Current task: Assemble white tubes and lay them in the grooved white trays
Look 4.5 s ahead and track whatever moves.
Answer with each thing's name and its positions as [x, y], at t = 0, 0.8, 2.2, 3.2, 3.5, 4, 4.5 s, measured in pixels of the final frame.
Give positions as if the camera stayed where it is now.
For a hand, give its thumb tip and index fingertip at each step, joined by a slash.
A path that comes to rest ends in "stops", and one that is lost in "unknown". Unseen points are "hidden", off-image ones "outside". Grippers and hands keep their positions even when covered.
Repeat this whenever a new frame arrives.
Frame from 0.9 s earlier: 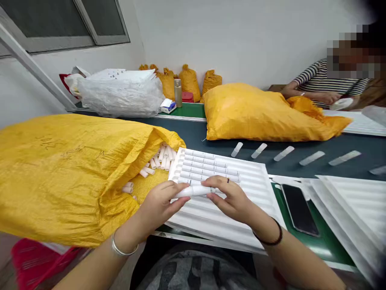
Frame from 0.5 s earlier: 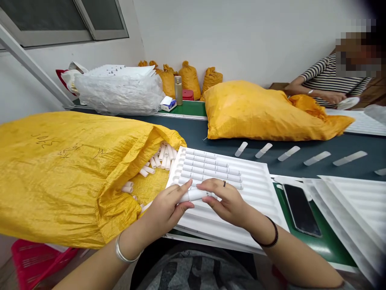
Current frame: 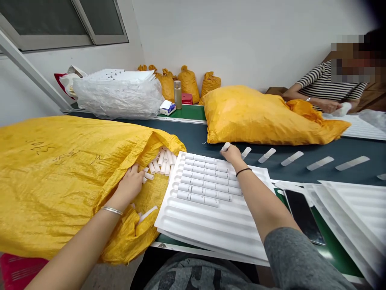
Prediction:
assembled white tube: [226, 147] [249, 154] stops
plain white tube: hidden [181, 195] [185, 215] [223, 148] [228, 151] stops
printed white tube: hidden [228, 183] [204, 213] [220, 152] [224, 157] stops
plain white tube: hidden hidden hidden [163, 176] [162, 180] [168, 197] [174, 202]
printed white tube: hidden hidden hidden hidden [198, 170] [200, 192] [195, 197]
left hand: [138, 177]/[145, 174] [180, 197]/[184, 183] [186, 210]/[191, 195] [162, 178]/[165, 173] [169, 185]/[170, 176] [177, 195]/[171, 187] [178, 203]/[185, 188]
right hand: [221, 151]/[224, 150] [224, 184]/[219, 177] [200, 209]/[195, 198] [215, 162]/[213, 159] [203, 172]/[199, 166] [207, 195]/[199, 184] [205, 196]/[199, 186]

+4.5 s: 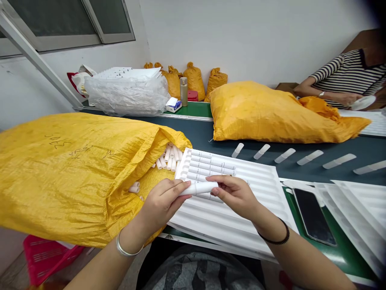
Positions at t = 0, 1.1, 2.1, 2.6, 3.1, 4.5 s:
plain white tube: [188, 189] [226, 140] [237, 147] stops
printed white tube: [207, 187] [222, 144] [233, 153] stops
plain white tube: hidden hidden [160, 181] [173, 191] [177, 206] [179, 231]
printed white tube: hidden hidden [209, 156] [195, 201] [215, 193] [210, 233]
left hand: [186, 196]/[193, 182] [139, 186]/[144, 177] [151, 182]/[158, 179] [174, 201]/[174, 184] [181, 213]/[181, 201] [172, 239]/[179, 227]
right hand: [212, 190]/[207, 181] [221, 147]/[223, 146] [209, 161]/[208, 155] [202, 205]/[192, 198] [220, 200]/[217, 188] [216, 237]/[210, 219]

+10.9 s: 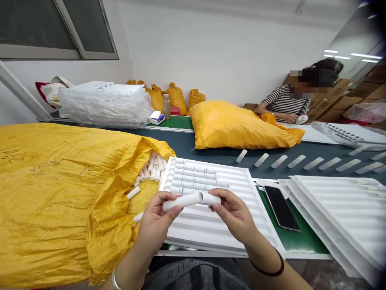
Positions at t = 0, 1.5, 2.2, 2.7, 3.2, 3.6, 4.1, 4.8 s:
plain white tube: [182, 201] [229, 152] [236, 155] stops
printed white tube: [210, 198] [226, 157] [232, 161] stops
plain white tube: hidden hidden [177, 199] [183, 208] [187, 206] [186, 206] [178, 204] hidden
printed white tube: hidden hidden [205, 195] [202, 204] [203, 204] [203, 205] [200, 204] [205, 169]
left hand: [178, 205]/[173, 199] [127, 195]/[124, 195] [170, 201]/[174, 192] [181, 215]/[186, 201] [181, 214]/[190, 200] [184, 214]/[192, 201] [174, 210]/[164, 176] [138, 189]/[150, 176]
right hand: [215, 205]/[211, 195] [226, 158]/[231, 158] [210, 197]/[205, 188] [209, 207]/[202, 197] [209, 205]/[203, 199] [208, 206]/[202, 199] [207, 210]/[202, 199] [205, 172]/[205, 167]

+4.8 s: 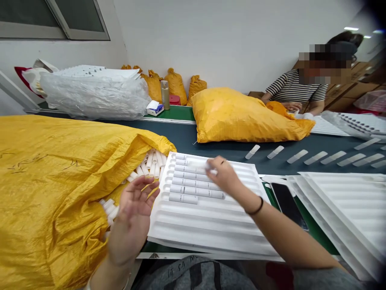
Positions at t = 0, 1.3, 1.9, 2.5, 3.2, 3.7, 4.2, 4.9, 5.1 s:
printed white tube: [209, 167] [259, 160] stops
plain white tube: hidden hidden [129, 184] [189, 231] [201, 232] [187, 216] [231, 146] [247, 157] [247, 157]
printed white tube: hidden [228, 192] [229, 189] [211, 211] [213, 220] [200, 214] [227, 153] [241, 164] [241, 164]
plain white tube: [132, 211] [132, 211] [132, 211] [132, 211] [132, 211] [132, 211] [135, 203] [158, 201] [170, 207]
printed white tube: hidden hidden hidden hidden hidden hidden hidden [201, 205] [205, 225]
right hand: [209, 169]/[208, 164] [240, 179]/[236, 172] [234, 188]/[227, 187] [212, 212]/[207, 200] [214, 210]/[207, 206] [195, 216]/[191, 205] [227, 155]/[232, 154] [204, 198]/[198, 191] [207, 209]/[199, 197]

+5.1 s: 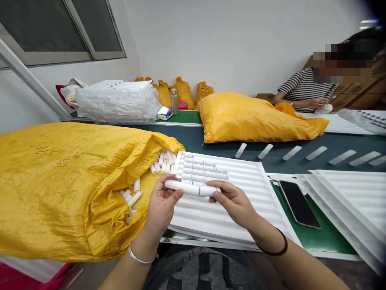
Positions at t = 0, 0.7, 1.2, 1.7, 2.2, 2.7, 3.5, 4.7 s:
plain white tube: [182, 188] [188, 201] [199, 191] [197, 188] [234, 143] [241, 143] stops
printed white tube: hidden hidden [212, 176] [205, 177] [230, 147] [237, 149] stops
plain white tube: hidden hidden hidden hidden [141, 181] [164, 181] [184, 190] [234, 149]
printed white tube: hidden hidden hidden hidden hidden [223, 167] [205, 188] [231, 154]
left hand: [183, 191]/[174, 177] [190, 207]/[196, 193] [194, 207]/[202, 192] [195, 209]/[192, 181] [140, 196]/[137, 194] [164, 187]/[163, 177] [184, 197]/[188, 185] [148, 178]/[154, 175]
right hand: [213, 194]/[205, 185] [215, 202]/[204, 192] [213, 198]/[206, 191] [206, 195]/[204, 191] [233, 154]/[240, 155] [227, 170]/[224, 167] [210, 190]/[205, 181] [228, 155]/[234, 155]

